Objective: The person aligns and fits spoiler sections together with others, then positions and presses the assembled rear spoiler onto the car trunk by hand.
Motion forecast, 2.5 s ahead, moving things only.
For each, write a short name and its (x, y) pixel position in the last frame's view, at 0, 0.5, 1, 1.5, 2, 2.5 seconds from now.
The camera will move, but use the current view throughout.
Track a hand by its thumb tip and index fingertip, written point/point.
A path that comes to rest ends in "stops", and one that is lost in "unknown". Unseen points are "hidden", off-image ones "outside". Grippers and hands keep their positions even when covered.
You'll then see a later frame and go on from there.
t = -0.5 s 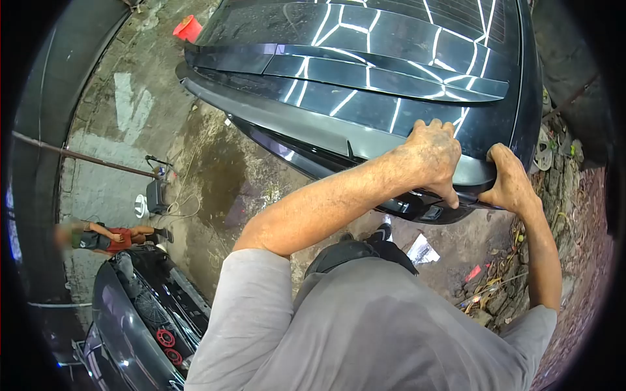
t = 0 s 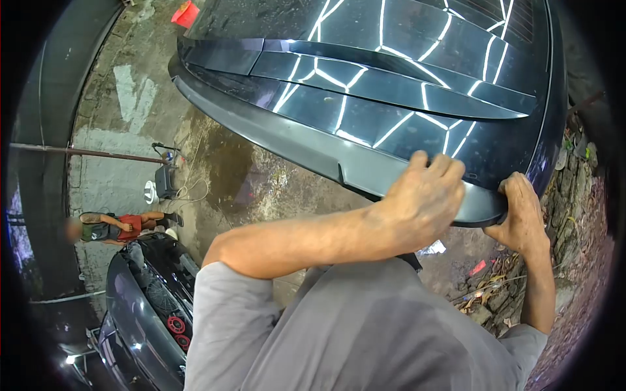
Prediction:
left hand: (434, 220)/(435, 189) (308, 169)/(328, 132) (309, 165)/(327, 143) (310, 165)/(327, 141) (406, 230)/(414, 190) (456, 212)/(459, 199)
right hand: (494, 219)/(505, 193) (463, 212)/(465, 175) (417, 200)/(412, 160) (413, 213)/(410, 159) (461, 231)/(494, 188) (480, 229)/(494, 185)

